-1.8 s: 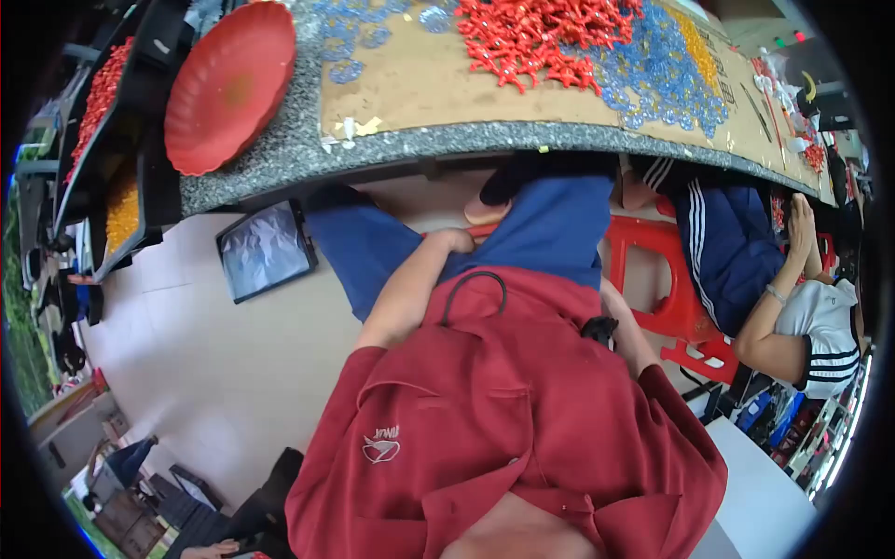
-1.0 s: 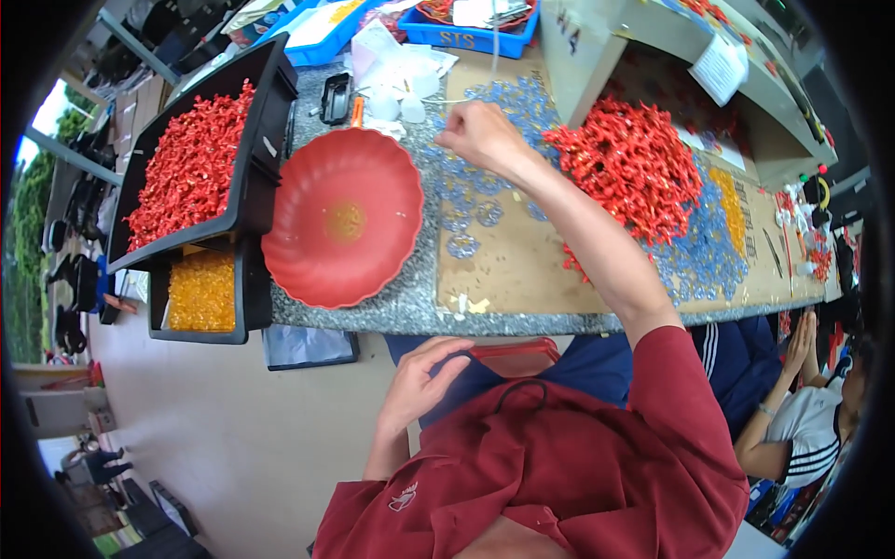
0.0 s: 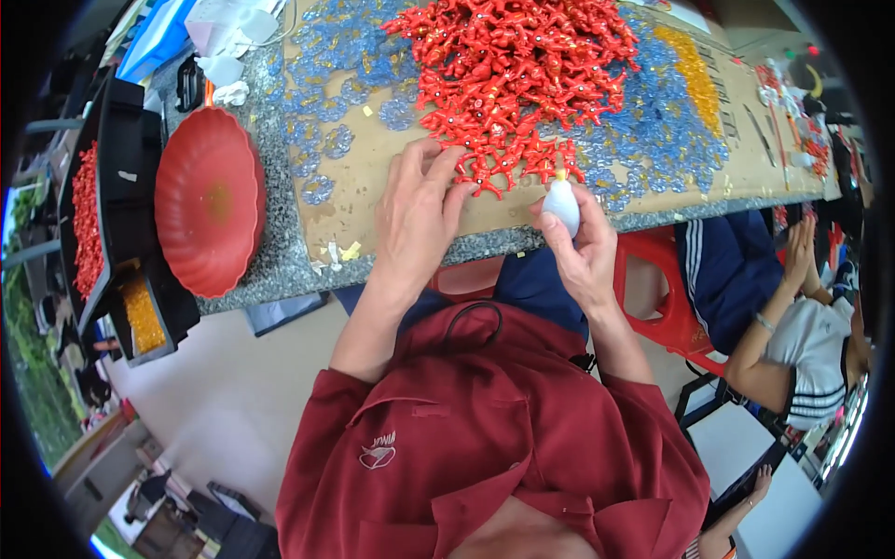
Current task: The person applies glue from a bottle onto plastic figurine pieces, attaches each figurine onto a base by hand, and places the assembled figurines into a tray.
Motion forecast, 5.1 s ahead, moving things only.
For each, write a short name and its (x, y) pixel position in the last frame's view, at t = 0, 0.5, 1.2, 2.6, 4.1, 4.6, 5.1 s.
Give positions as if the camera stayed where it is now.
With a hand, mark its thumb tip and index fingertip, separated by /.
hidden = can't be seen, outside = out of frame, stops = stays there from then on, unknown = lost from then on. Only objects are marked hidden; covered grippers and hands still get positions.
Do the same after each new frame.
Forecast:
white glue bottle with yellow nozzle: (561, 205) (500, 177) (463, 258) (513, 264) (380, 191) stops
red plastic figurine: hidden (416, 184) (427, 249) (429, 249) (378, 260) (425, 256) (459, 270)
translucent blue plastic base: (399, 113) (399, 113) (399, 113) (399, 113) (402, 108) (468, 252) (496, 248)
left hand: (466, 181)/(456, 154) (428, 193)/(416, 170) (400, 241)/(438, 231) (412, 254)/(440, 230) (363, 268)/(379, 243) (409, 262)/(429, 239) (448, 280)/(451, 256)
right hand: (541, 217)/(550, 188) (481, 189)/(491, 161) (460, 260)/(448, 235) (493, 275)/(505, 235) (415, 105)/(410, 87) (486, 271)/(484, 259) (505, 269)/(495, 233)

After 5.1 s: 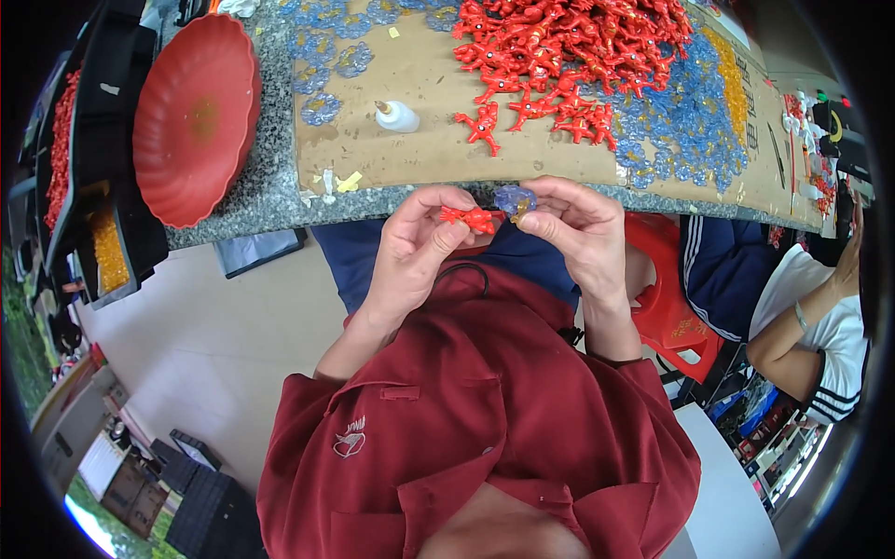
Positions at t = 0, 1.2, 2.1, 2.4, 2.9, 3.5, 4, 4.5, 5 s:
white glue bottle with yellow nozzle: (397, 116) (397, 116) (397, 116) (397, 116) (397, 116) (397, 116) (397, 116) (397, 116) (572, 119)
red plastic figurine: (473, 218) (478, 216) (485, 238) (476, 242) (471, 254) (466, 252) (462, 244) (345, 154) (355, 142)
translucent blue plastic base: (515, 201) (512, 223) (509, 252) (496, 260) (486, 274) (491, 269) (487, 261) (357, 142) (359, 149)
left hand: (458, 228)/(465, 202) (471, 225)/(476, 196) (479, 243)/(483, 227) (477, 250)/(476, 234) (472, 262)/(468, 249) (478, 261)/(476, 241) (471, 255)/(475, 232) (359, 164)/(339, 142) (481, 163)/(463, 122)
right hand: (523, 226)/(517, 185) (516, 243)/(519, 199) (504, 259)/(505, 234) (489, 270)/(506, 238) (481, 287)/(500, 256) (480, 283)/(491, 247) (478, 276)/(489, 238) (423, 145)/(431, 94) (547, 126)/(572, 99)

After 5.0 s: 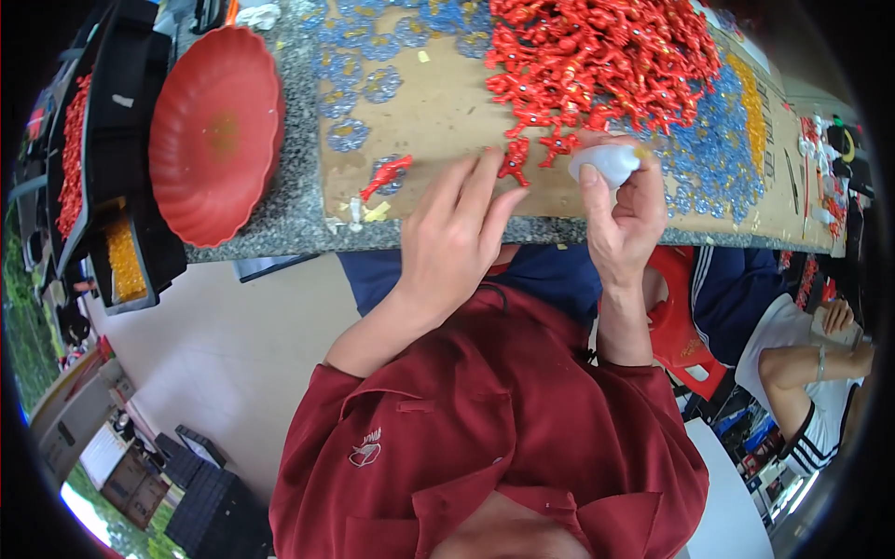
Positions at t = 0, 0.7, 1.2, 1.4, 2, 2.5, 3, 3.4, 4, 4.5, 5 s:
white glue bottle with yellow nozzle: (606, 164) (611, 252) (588, 262) (599, 267) (585, 211) (486, 146) stops
red plastic figurine: (515, 158) (501, 222) (492, 222) (492, 222) (485, 231) (452, 239) (444, 244) (508, 261) (521, 279) (526, 286) (524, 293)
translucent blue plastic base: (473, 43) (473, 43) (473, 43) (473, 43) (473, 43) (473, 43) (449, 25) (549, 255) (552, 297) (548, 303) (543, 317)
left hand: (512, 198)/(496, 157) (482, 224)/(492, 183) (472, 224)/(487, 183) (475, 225)/(489, 181) (464, 235)/(482, 199) (430, 237)/(443, 211) (434, 253)/(452, 219) (487, 267)/(517, 239) (515, 289)/(520, 266) (520, 291)/(520, 275) (521, 301)/(521, 285)
right hand: (580, 167)/(605, 139) (572, 263)/(603, 219) (558, 268)/(581, 231) (564, 275)/(587, 234) (555, 217)/(569, 177) (528, 145)/(518, 94) (459, 32)/(455, 12) (552, 275)/(547, 240) (552, 300)/(558, 279) (549, 303)/(553, 282) (540, 318)/(558, 301)

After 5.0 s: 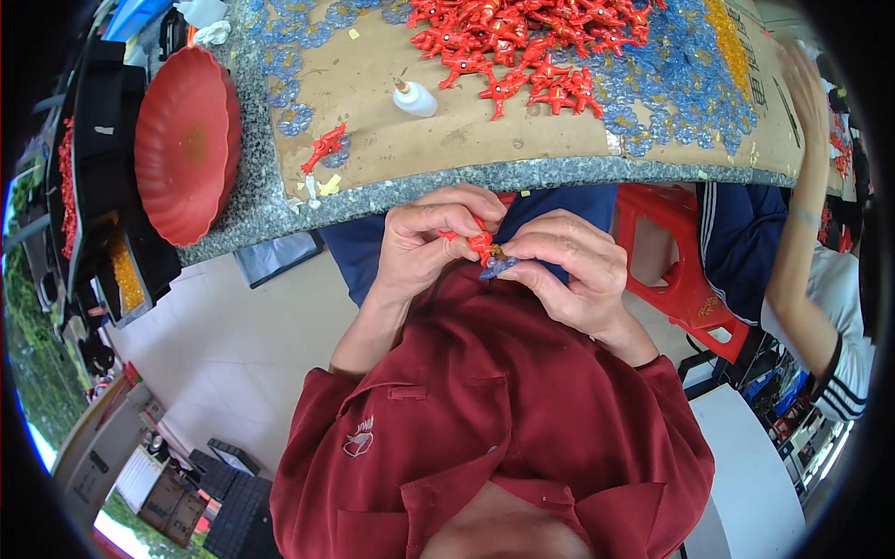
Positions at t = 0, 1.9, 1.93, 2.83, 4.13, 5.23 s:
white glue bottle with yellow nozzle: (414, 98) (414, 98) (414, 98) (520, 98) (507, 179) (381, 81)
red plastic figurine: (477, 243) (305, 149) (283, 151) (196, 158) stops
red plastic figurine: hidden hidden hidden hidden (404, 168) (310, 220)
translucent blue plastic base: (496, 266) hidden hidden (211, 156) stops
left hand: (476, 254)/(477, 237) (313, 166)/(298, 138) (285, 165)/(268, 140) (442, 54)/(439, 26) (383, 174)/(416, 151) (300, 234)/(314, 204)
right hand: (502, 271)/(514, 247) (431, 132)/(435, 76) (433, 130)/(436, 77) (505, 114)/(519, 76) (478, 201)/(489, 147) (373, 120)/(346, 93)

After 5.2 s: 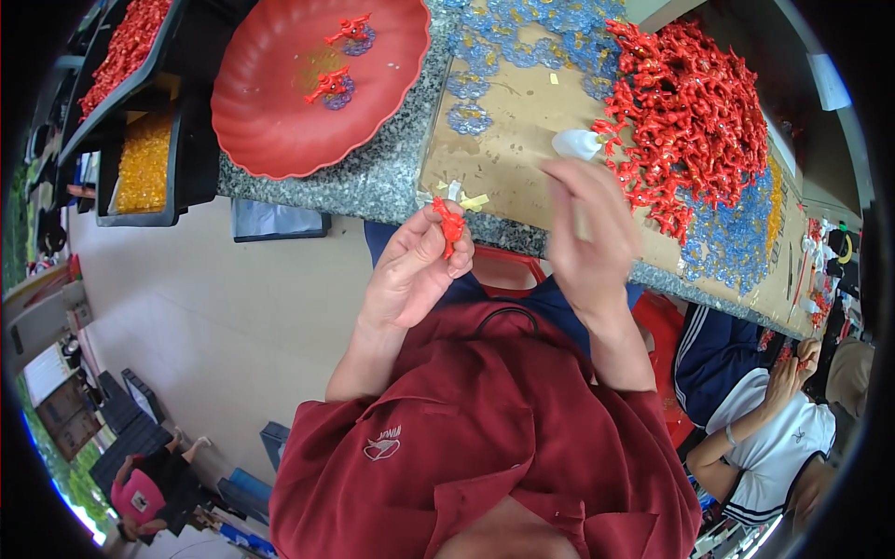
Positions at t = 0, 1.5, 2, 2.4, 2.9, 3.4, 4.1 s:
red plastic figurine: (449, 225) (542, 277) (555, 278) (543, 287) (545, 297) (523, 276) (269, 142)
translucent blue plastic base: (598, 87) (571, 299) (575, 295) (560, 314) (565, 319) (550, 297) hidden
left hand: (434, 233)/(457, 211) (549, 283)/(555, 268) (559, 283)/(564, 273) (551, 305)/(552, 288) (564, 310)/(562, 297) (529, 285)/(534, 260) (337, 119)/(314, 99)
right hand: (566, 174)/(576, 145) (578, 309)/(583, 283) (575, 304)/(578, 275) (564, 320)/(585, 303) (567, 321)/(583, 305) (559, 305)/(579, 271) (570, 166)/(602, 130)

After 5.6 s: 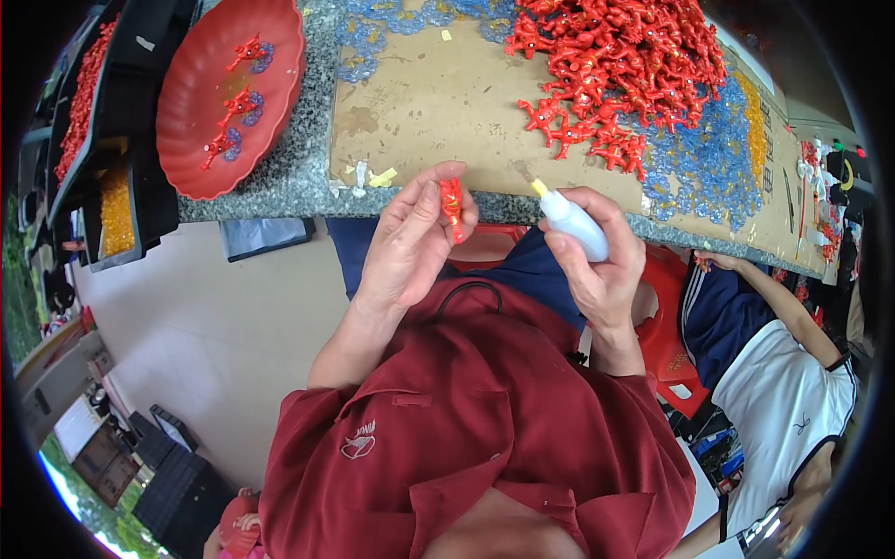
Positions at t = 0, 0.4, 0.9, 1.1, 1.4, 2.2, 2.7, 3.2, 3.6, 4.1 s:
white glue bottle with yellow nozzle: (573, 225) (572, 243) (573, 243) (570, 246) (574, 244) (451, 109) stops
red plastic figurine: (452, 207) (455, 214) (460, 215) (465, 220) (462, 218) (399, 211) (423, 210) (511, 230) (506, 243) (512, 255)
translucent blue plastic base: hidden hidden hidden hidden hidden hidden (511, 44) (544, 232) (540, 259) (536, 270)
left hand: (429, 185)/(457, 167) (427, 189)/(453, 182) (436, 192)/(460, 180) (444, 196)/(468, 182) (440, 195)/(466, 180) (380, 209)/(392, 176) (409, 216)/(426, 187) (493, 235)/(516, 213) (503, 257)/(500, 232) (507, 265)/(508, 250)
right hand: (550, 230)/(566, 191) (535, 256)/(562, 209) (537, 255)/(561, 211) (535, 258)/(555, 214) (540, 254)/(560, 209) (477, 38)/(466, 14) (526, 60)/(528, 43) (547, 244)/(543, 209) (542, 260)/(538, 233) (537, 267)/(533, 242)

